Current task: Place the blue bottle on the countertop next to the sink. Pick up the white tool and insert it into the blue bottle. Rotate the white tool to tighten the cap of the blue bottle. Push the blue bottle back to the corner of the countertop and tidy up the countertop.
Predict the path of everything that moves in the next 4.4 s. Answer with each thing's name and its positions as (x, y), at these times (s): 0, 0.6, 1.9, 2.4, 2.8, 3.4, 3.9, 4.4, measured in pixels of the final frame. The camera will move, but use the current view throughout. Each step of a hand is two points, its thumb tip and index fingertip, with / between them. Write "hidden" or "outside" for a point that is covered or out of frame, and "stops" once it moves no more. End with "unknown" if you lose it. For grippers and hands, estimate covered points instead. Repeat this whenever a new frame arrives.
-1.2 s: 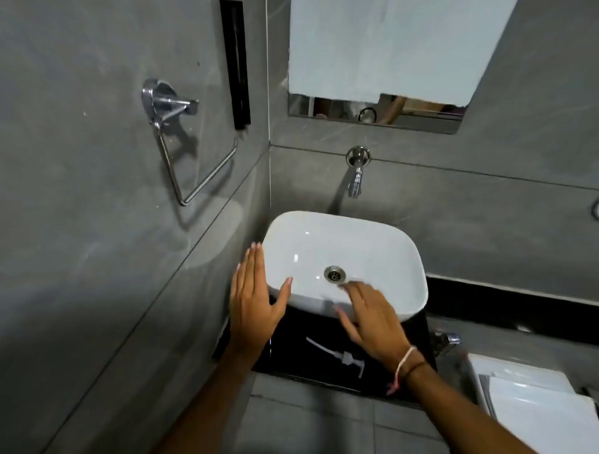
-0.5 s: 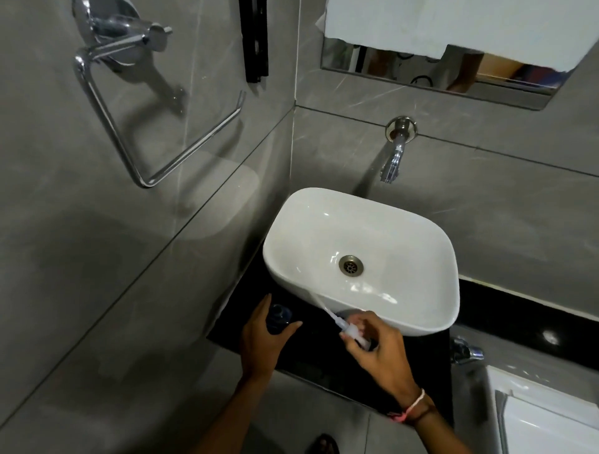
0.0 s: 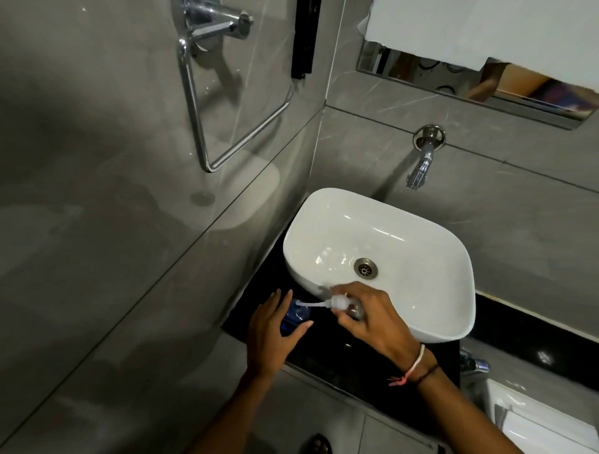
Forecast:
blue bottle: (295, 317) (291, 321) (290, 323) (290, 321) (290, 322) (291, 321) (294, 317) (269, 308)
white pump dispenser with tube: (337, 302) (296, 302) (297, 303) (297, 302) (297, 303) (295, 303) (297, 303) (272, 293)
left hand: (312, 325)/(290, 294) (309, 324)/(287, 294) (302, 327)/(286, 295) (301, 327)/(286, 298) (301, 327)/(287, 300) (302, 330)/(286, 301) (308, 324)/(287, 298) (285, 314)/(266, 289)
right hand: (337, 309)/(333, 294) (294, 309)/(301, 303) (291, 314)/(301, 295) (292, 310)/(291, 300) (292, 309)/(292, 302) (291, 313)/(294, 291) (319, 312)/(337, 279) (352, 320)/(379, 295)

